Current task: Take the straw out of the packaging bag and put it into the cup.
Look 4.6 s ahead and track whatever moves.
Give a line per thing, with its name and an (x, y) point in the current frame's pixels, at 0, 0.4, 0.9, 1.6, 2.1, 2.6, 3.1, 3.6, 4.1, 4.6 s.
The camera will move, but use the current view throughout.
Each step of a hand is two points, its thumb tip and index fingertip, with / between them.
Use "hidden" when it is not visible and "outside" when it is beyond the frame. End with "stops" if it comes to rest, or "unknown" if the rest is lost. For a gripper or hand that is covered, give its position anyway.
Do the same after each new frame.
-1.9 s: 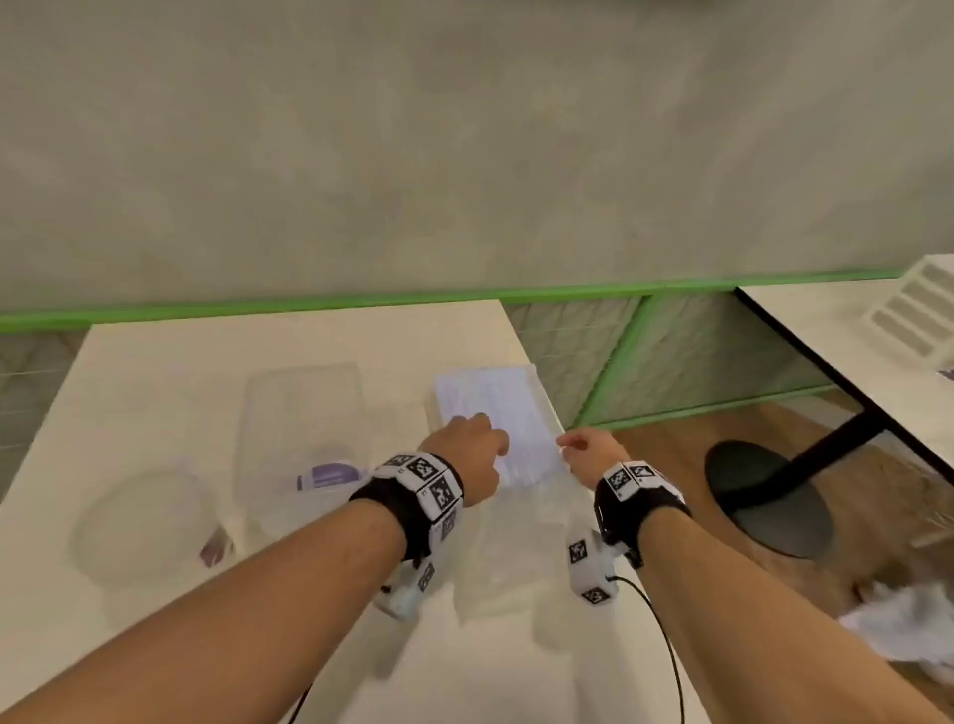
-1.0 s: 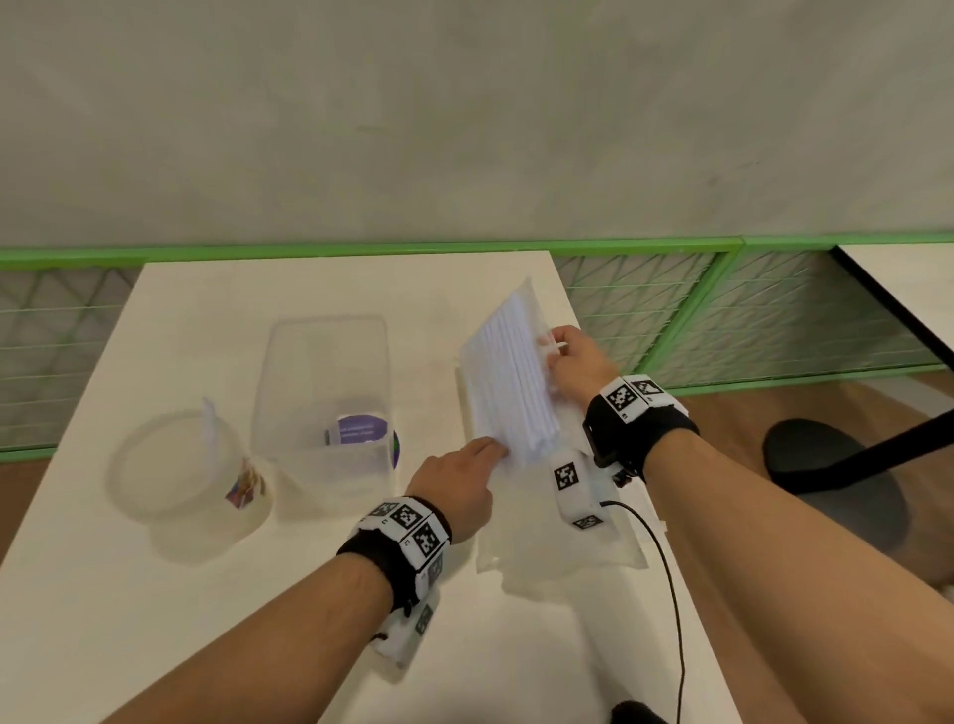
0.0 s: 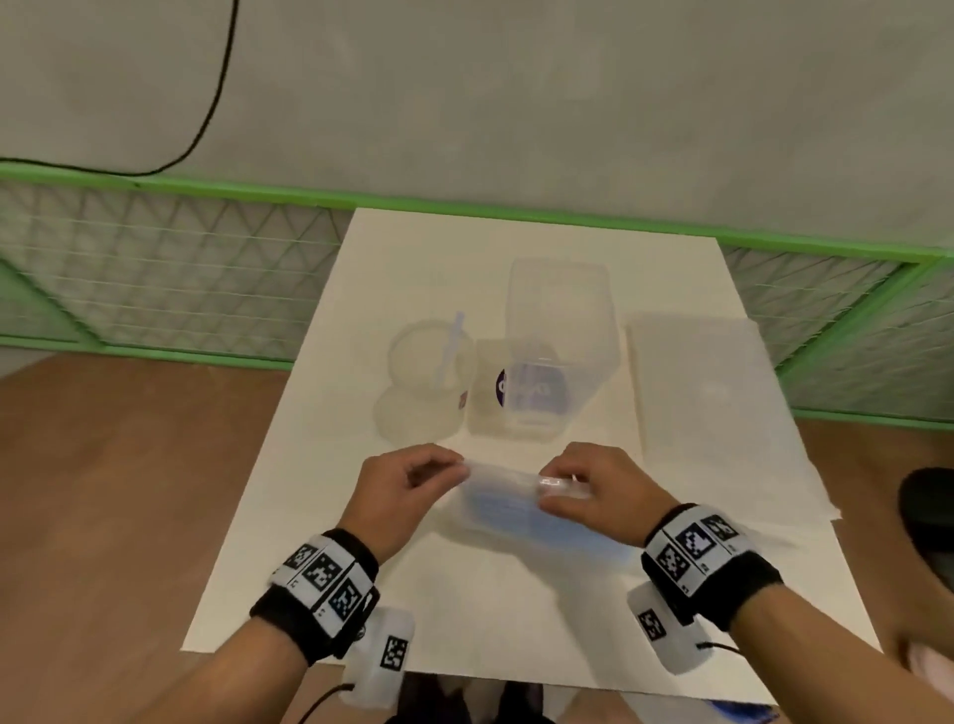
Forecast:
clear plastic bag of wrapped straws: (522, 508) (497, 511) (532, 482) (527, 487) (516, 509) (520, 515) (538, 515) (547, 504) (545, 499) (560, 505)
left hand: (463, 473)/(467, 471) (447, 474)/(452, 477) (382, 439)/(385, 439) (452, 467)/(429, 462) (400, 517)/(438, 448) (427, 514)/(450, 439) (441, 527)/(475, 438) (433, 531)/(488, 446) (454, 514)/(472, 439) (459, 521)/(489, 436)
right hand: (538, 501)/(537, 486) (468, 474)/(471, 476) (698, 478)/(701, 470) (636, 532)/(618, 436) (646, 523)/(600, 446) (626, 531)/(579, 451) (637, 532)/(600, 456) (660, 526)/(623, 475) (638, 527)/(613, 440) (659, 537)/(624, 454)

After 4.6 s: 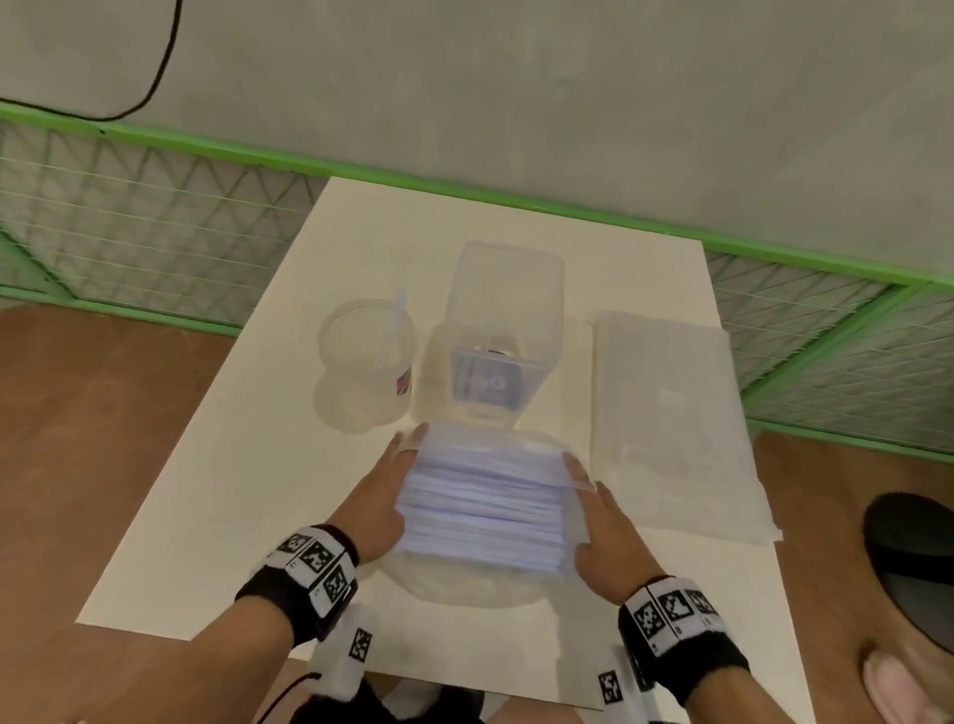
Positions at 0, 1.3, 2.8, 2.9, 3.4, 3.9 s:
clear plastic bag of wrapped straws: (484, 505) (449, 477) (446, 507) (445, 508) (426, 498) (429, 498)
left hand: (381, 512)/(424, 425) (320, 528)/(368, 424) (338, 557)/(366, 444) (337, 558)/(364, 446) (323, 555)/(325, 442) (326, 556)/(332, 444)
right hand: (589, 545)/(562, 456) (553, 571)/(551, 457) (419, 599)/(408, 570) (417, 592)/(408, 570) (395, 534)/(396, 525) (383, 563)/(400, 539)

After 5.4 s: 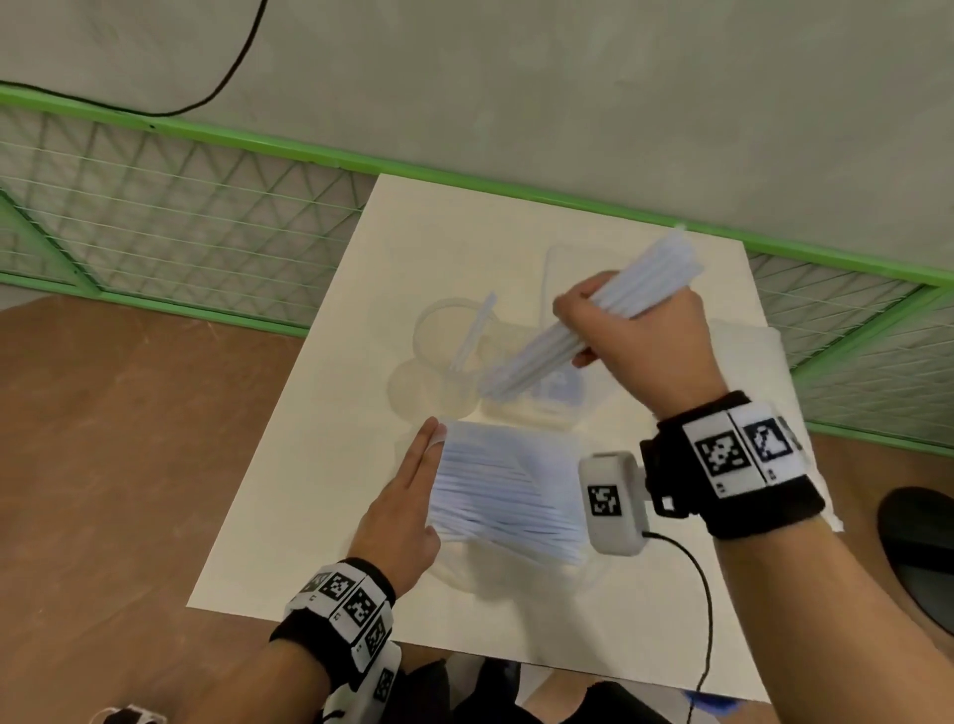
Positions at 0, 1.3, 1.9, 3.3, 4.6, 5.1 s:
bunch of wrapped straws: (593, 316) (463, 328) (463, 328) (463, 328) hidden hidden
bunch of wrapped straws: hidden hidden hidden (486, 526) (488, 279) (461, 327)
right hand: (562, 305)/(564, 315) (487, 584)/(471, 547) (485, 558)/(478, 549) (462, 528)/(476, 539) (456, 271)/(468, 264) (526, 267)/(508, 234)

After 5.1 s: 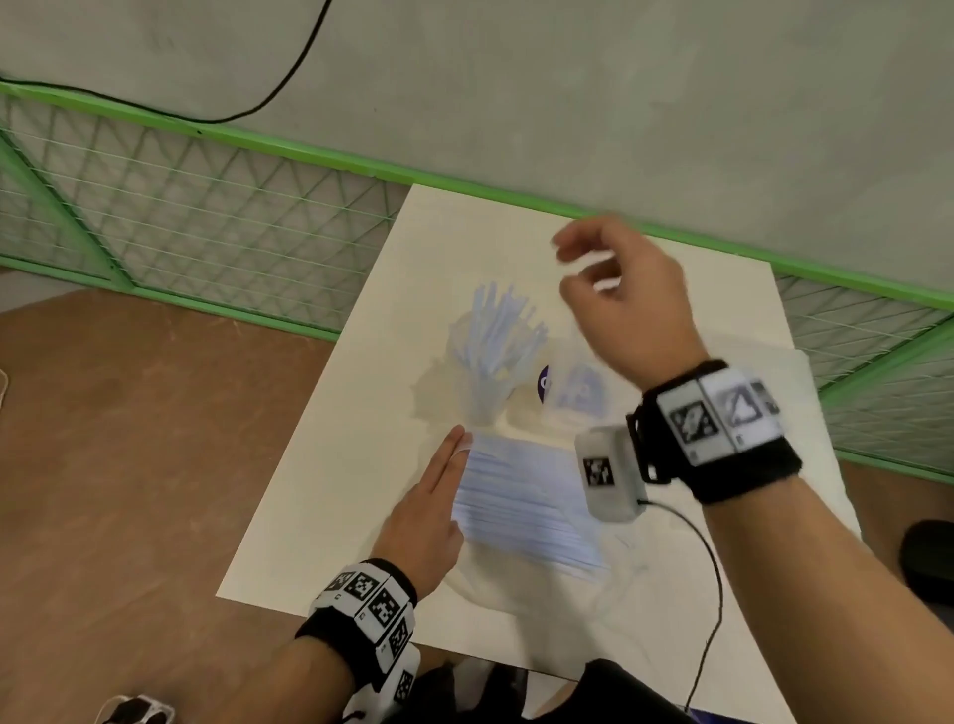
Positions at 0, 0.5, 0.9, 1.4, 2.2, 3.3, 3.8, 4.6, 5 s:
clear plastic bag of wrapped straws: (529, 505) (535, 497) (532, 497) (528, 483) (523, 476) (519, 474) (521, 481) (503, 474) (490, 475)
bunch of wrapped straws: hidden hidden hidden hidden (570, 504) (556, 494) (606, 244) (485, 330) hidden
left hand: (448, 526)/(466, 437) (426, 533)/(463, 447) (426, 532)/(458, 446) (432, 528)/(455, 441) (434, 527)/(458, 439) (432, 522)/(454, 435) (432, 520)/(458, 436) (429, 515)/(456, 431) (430, 511)/(459, 426)
right hand: (571, 280)/(555, 247) (519, 552)/(498, 519) (521, 581)/(507, 558) (514, 524)/(504, 514) (532, 515)/(532, 514) (528, 502)/(544, 525) (573, 248)/(569, 247) (501, 309)/(518, 274) (456, 356)/(524, 288)

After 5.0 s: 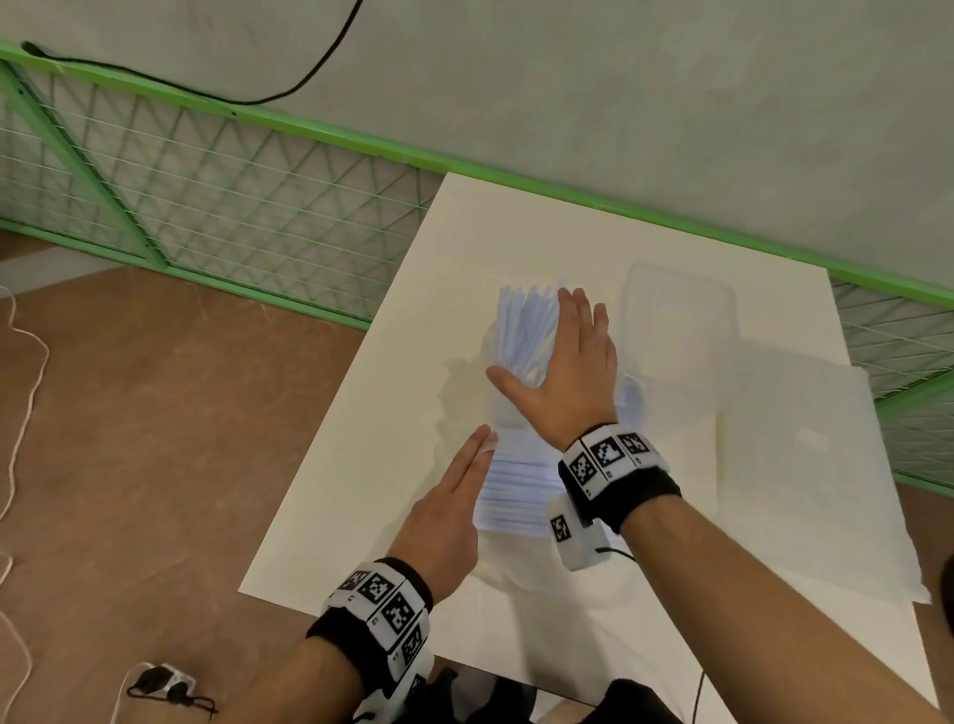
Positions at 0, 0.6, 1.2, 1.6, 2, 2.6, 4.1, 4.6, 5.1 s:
clear plastic bag of wrapped straws: (522, 490) (537, 498) (542, 492) (543, 488) (544, 485) (532, 484) (560, 484) stops
left hand: (457, 522)/(491, 436) (449, 526)/(485, 439) (453, 508)/(489, 420) (453, 499)/(488, 412) (453, 495)/(487, 410) (454, 490)/(487, 406) (455, 511)/(493, 423) stops
right hand: (493, 364)/(568, 293) (495, 318)/(508, 280) (516, 296)/(509, 295) (514, 300)/(526, 307) (521, 298)/(539, 306) (504, 366)/(486, 372) (529, 520)/(512, 493) stops

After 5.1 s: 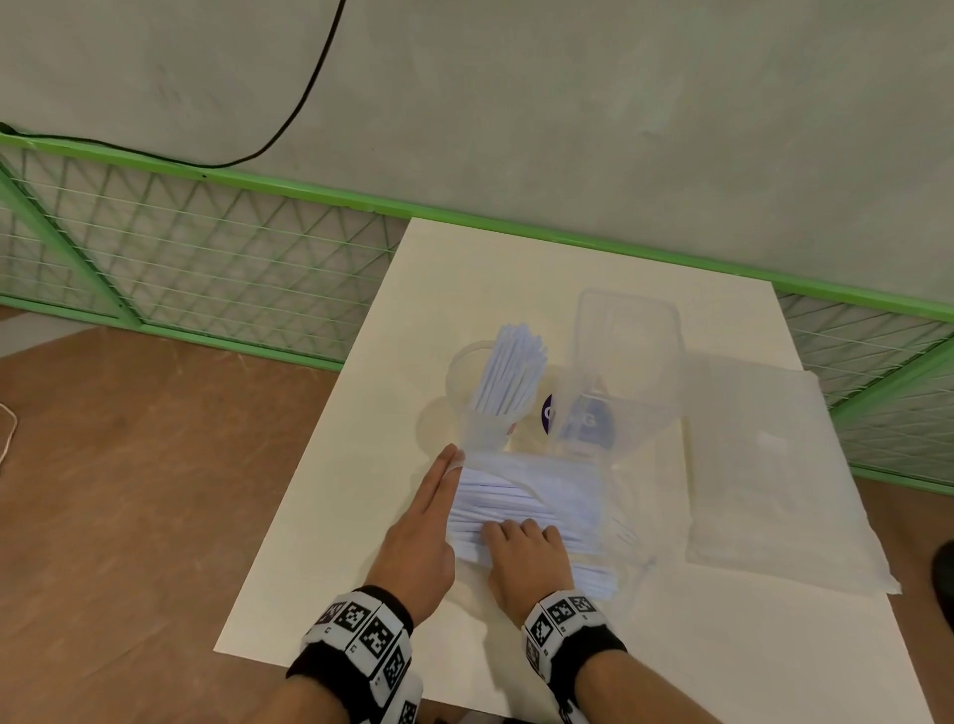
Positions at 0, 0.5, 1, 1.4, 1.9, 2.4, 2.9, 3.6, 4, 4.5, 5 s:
clear plastic bag of wrapped straws: (534, 511) (533, 509) (522, 505) (522, 507) (520, 514) (516, 518) (508, 516) (538, 520) (536, 516) stops
bunch of wrapped straws: hidden hidden (558, 534) (565, 539) (527, 311) hidden hidden hidden hidden hidden hidden
left hand: (432, 545)/(462, 454) (431, 543)/(461, 454) (435, 539)/(464, 451) (437, 539)/(465, 451) (434, 539)/(464, 454) (428, 542)/(460, 455) (427, 548)/(460, 456) (438, 567)/(471, 471) (438, 566)/(467, 470) (437, 563)/(466, 469) (438, 556)/(469, 464)
right hand: (507, 553)/(491, 525) (490, 559)/(494, 530) (522, 533)/(542, 558) (537, 540)/(567, 570) (494, 306)/(506, 315) (497, 303)/(547, 261) (505, 409)/(473, 397) (524, 583)/(511, 554) (524, 589)/(509, 564) (514, 551)/(497, 521) (509, 555)/(492, 518)

